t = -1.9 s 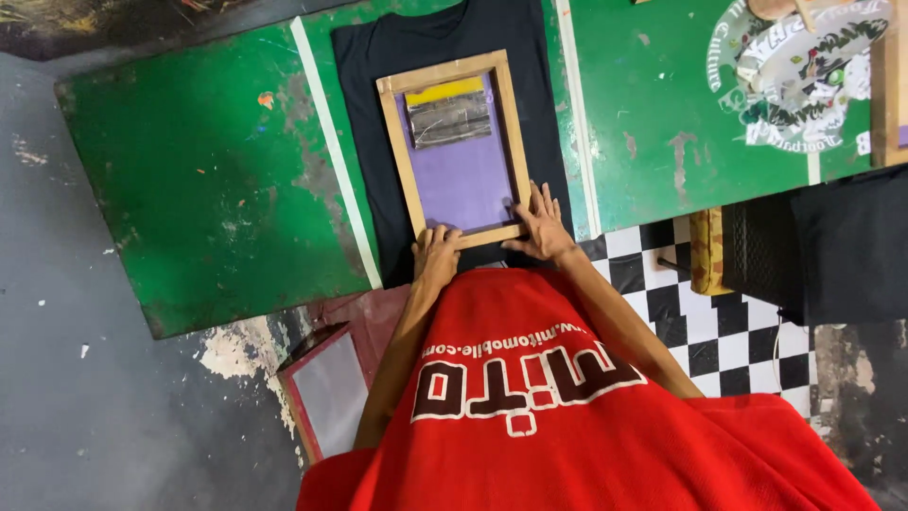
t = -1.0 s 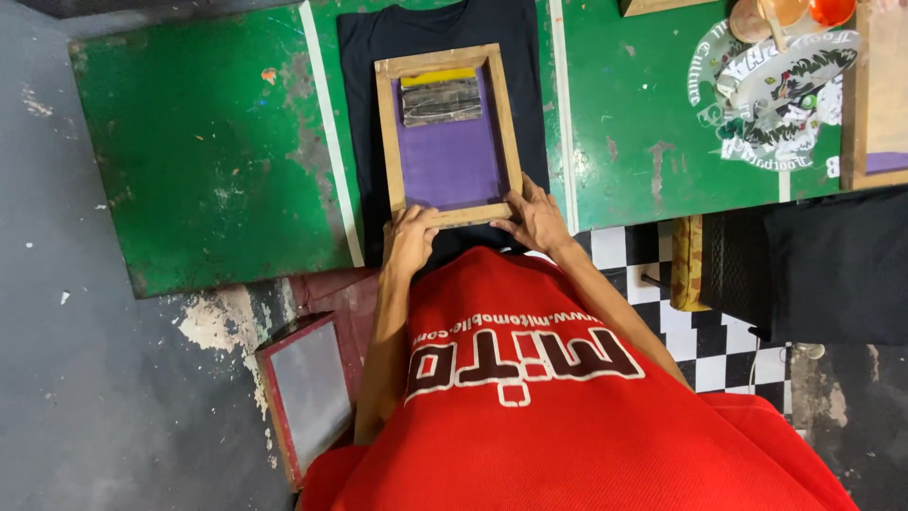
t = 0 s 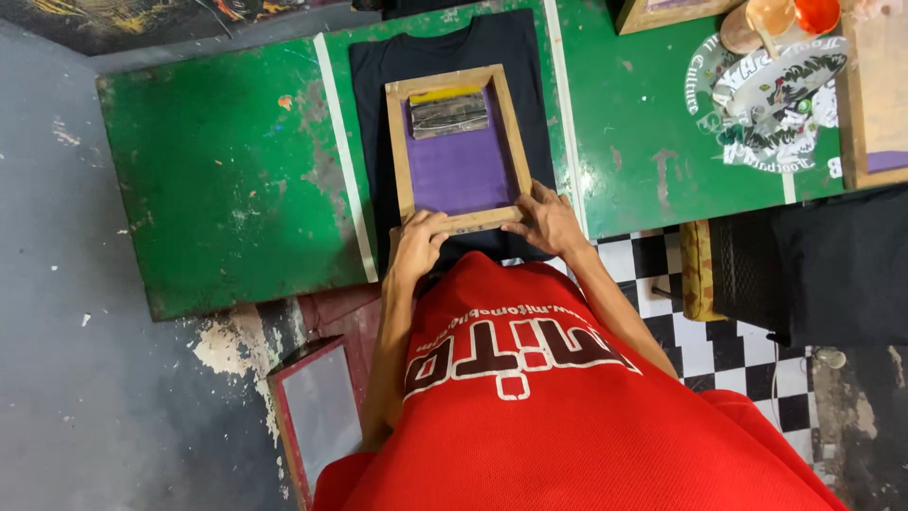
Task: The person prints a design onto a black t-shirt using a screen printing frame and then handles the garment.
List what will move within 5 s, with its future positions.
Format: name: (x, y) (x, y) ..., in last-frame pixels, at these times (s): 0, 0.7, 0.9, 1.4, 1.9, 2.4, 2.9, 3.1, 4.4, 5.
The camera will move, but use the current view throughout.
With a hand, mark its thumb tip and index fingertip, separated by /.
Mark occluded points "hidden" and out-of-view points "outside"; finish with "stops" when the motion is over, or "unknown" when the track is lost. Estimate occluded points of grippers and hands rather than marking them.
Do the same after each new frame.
small squeegee with yellow blade: (448, 111) (448, 111) (448, 111) (452, 125) (451, 128) (465, 208) (455, 126) (457, 132) (463, 214) (453, 122)
left hand: (444, 233)/(444, 216) (449, 234)/(452, 220) (450, 229)/(453, 213) (449, 149)/(451, 109) (449, 131)/(452, 91) (463, 209)/(465, 173) (450, 122)/(454, 89) (452, 125)/(456, 98) (464, 214)/(465, 184) (449, 119)/(452, 96)
right hand: (504, 229)/(518, 204) (505, 228)/(514, 206) (505, 223)/(511, 198) (507, 144)/(516, 123) (511, 142)/(512, 121) (507, 141)/(513, 118) (510, 152)/(516, 130) (510, 154)/(516, 132) stops

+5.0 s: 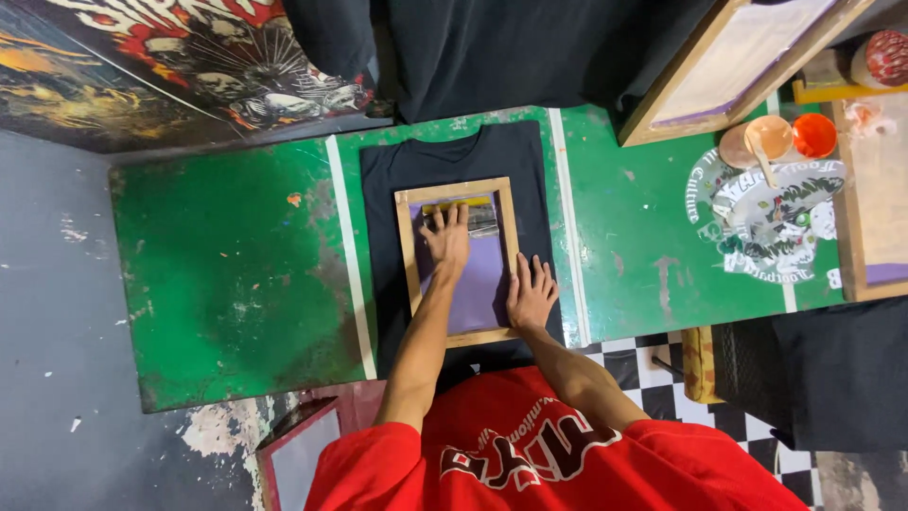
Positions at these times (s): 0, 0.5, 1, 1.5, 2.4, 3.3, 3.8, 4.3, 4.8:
small wooden printing frame with purple mesh: (460, 263) (458, 262) (459, 262) (457, 265) (452, 261) (458, 294) (458, 298) (457, 293) (465, 277)
small squeegee with yellow blade: (460, 220) (468, 318) (456, 220) (464, 328) (447, 228) stops
left hand: (458, 227)/(462, 204) (468, 334)/(472, 300) (455, 230)/(459, 205) (464, 351)/(468, 311) (463, 352)/(451, 328) (448, 365)/(450, 347) (448, 371)/(448, 352) (446, 365)/(447, 345) (453, 358)/(456, 342)
right hand: (514, 276)/(521, 254) (513, 278)/(519, 256) (513, 277)/(520, 255) (512, 279)/(519, 256) (492, 340)/(499, 296) (508, 368)/(517, 341) (510, 366)/(519, 338) (508, 363)/(518, 335) (506, 360)/(513, 335)

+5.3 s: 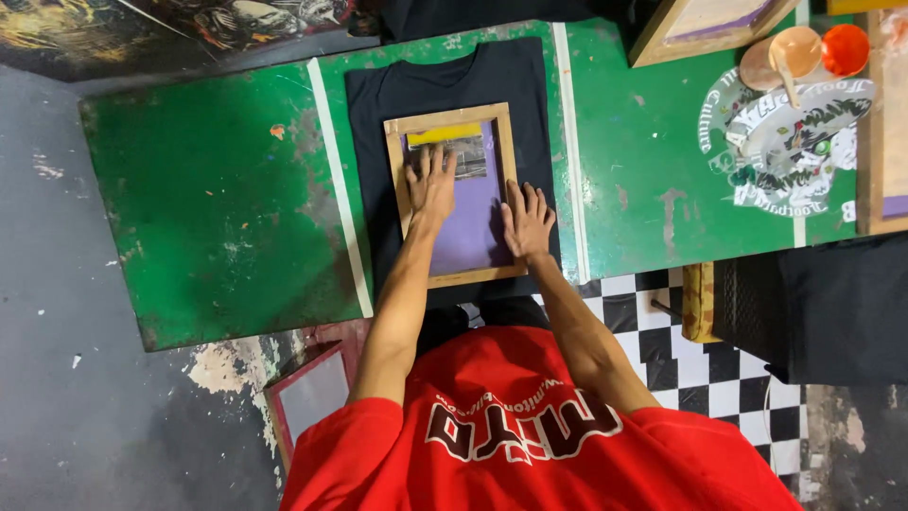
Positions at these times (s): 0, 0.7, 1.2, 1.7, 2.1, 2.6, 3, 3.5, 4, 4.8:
small squeegee with yellow blade: (447, 152) (446, 147) (457, 251) (456, 148) (457, 175) (460, 215) (454, 147) (460, 261) (453, 146) (458, 222)
left hand: (447, 191)/(451, 153) (454, 154)/(457, 126) (469, 260)/(470, 233) (464, 157)/(467, 130) (467, 180)/(467, 153) (470, 231)/(472, 193) (462, 156)/(466, 128) (470, 274)/(471, 243) (460, 155)/(466, 126) (475, 241)/(470, 202)

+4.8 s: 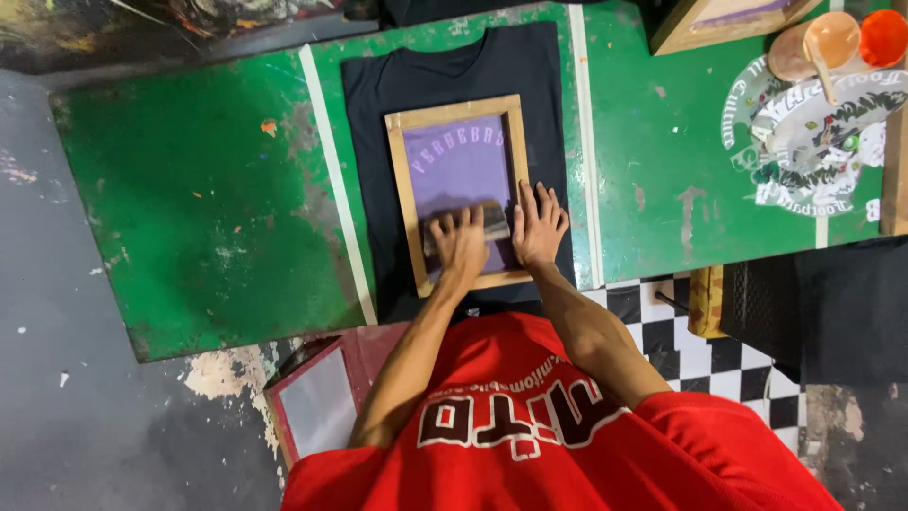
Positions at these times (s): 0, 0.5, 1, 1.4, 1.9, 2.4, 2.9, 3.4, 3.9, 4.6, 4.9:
small wooden printing frame with purple mesh: (461, 194) (462, 192) (460, 194) (465, 194) (461, 197) (459, 188) (459, 200) (457, 219) (456, 216) (451, 178) (450, 172)
small squeegee with yellow blade: (465, 229) (460, 153) (465, 253) (458, 147) (448, 146) stops
left hand: (482, 247)/(478, 207) (469, 159)/(472, 131) (479, 264)/(478, 229) (466, 151)/(469, 124) (454, 228)/(462, 176) (453, 287)/(450, 260) (440, 289)/(447, 273) (439, 306)/(443, 290) (435, 305)/(438, 288) (432, 273)/(438, 258) (428, 244)/(423, 227)
right hand: (517, 208)/(524, 183) (520, 209)/(526, 184) (519, 208)/(525, 183) (521, 208)/(527, 184) (517, 208)/(523, 183) (506, 235)/(524, 200) (518, 282)/(514, 262) (524, 296)/(519, 275) (529, 302)/(521, 272) (507, 268)/(506, 248) (500, 243)/(518, 212)

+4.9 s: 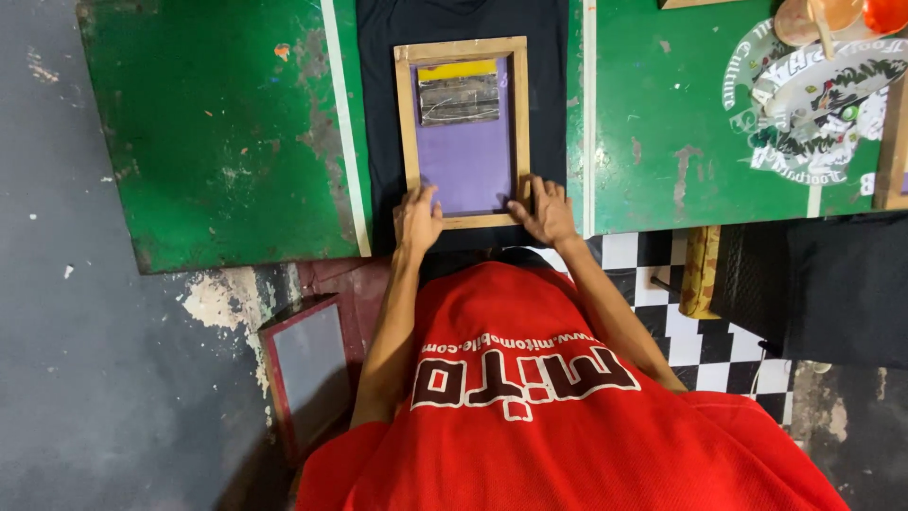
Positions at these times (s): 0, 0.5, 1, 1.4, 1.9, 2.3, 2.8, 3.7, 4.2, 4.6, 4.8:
small wooden printing frame with purple mesh: (463, 133) (463, 136) (463, 136) (507, 174) (704, 251) (822, 220) (798, 168) (779, 171) (778, 142) stops
left hand: (437, 204)/(433, 187) (419, 154)/(405, 149) (416, 148)/(398, 142) (448, 179)/(429, 175) (616, 215)/(599, 204) (714, 192)/(697, 181) (696, 164)/(677, 159) (690, 172)/(660, 170) (637, 196)/(601, 186) (534, 187)/(515, 178) (484, 176)/(472, 169)
right hand: (506, 207)/(527, 178) (511, 159)/(540, 125) (510, 162)/(536, 130) (551, 190)/(573, 175) (700, 282)/(726, 274) (813, 253)/(839, 245) (806, 193)/(823, 184) (782, 186)/(805, 170) (714, 200)/(722, 186) (628, 188)/(629, 189) (604, 157)/(618, 150)

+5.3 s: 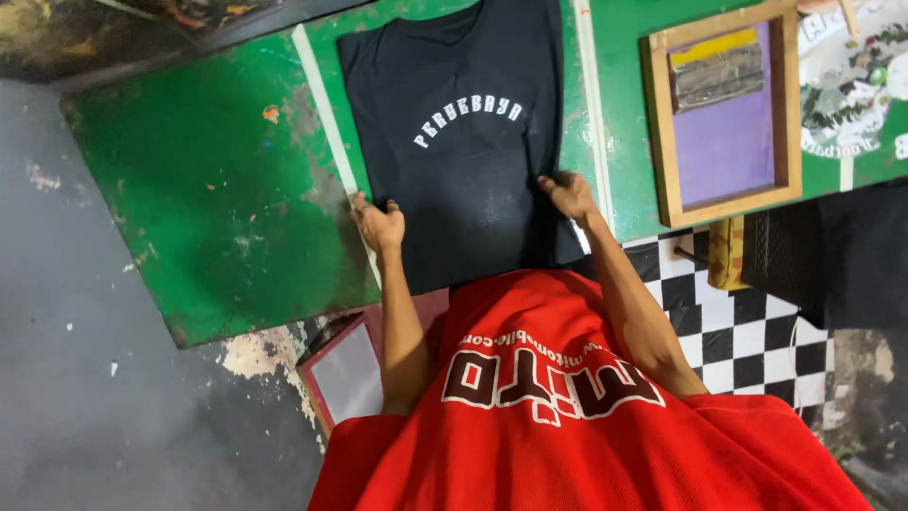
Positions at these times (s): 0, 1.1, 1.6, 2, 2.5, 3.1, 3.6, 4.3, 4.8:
black t-shirt with white arched lettering: (461, 146) (753, 257) (865, 318) (819, 308) (768, 286) (781, 280) (796, 267) (807, 271) (727, 278)
stack of black t-shirts: (865, 255) (865, 255) (865, 255) (835, 274) (803, 294) (817, 289) (838, 282) (883, 296) (809, 301)
left hand: (389, 200)/(358, 192) (777, 246)/(788, 229) outside (887, 247)/(894, 225) (732, 258)/(734, 247) (762, 260)/(759, 245) (767, 244)/(774, 223) (802, 278)/(799, 280) (701, 316)/(706, 308)
right hand: (546, 176)/(562, 176) (809, 311)/(794, 282) (894, 430)/(902, 420) (864, 375)/(842, 369) (860, 262)/(866, 267) (857, 246)/(867, 250) (895, 264)/(878, 272) (902, 351)/(906, 301) (839, 403)/(841, 366)

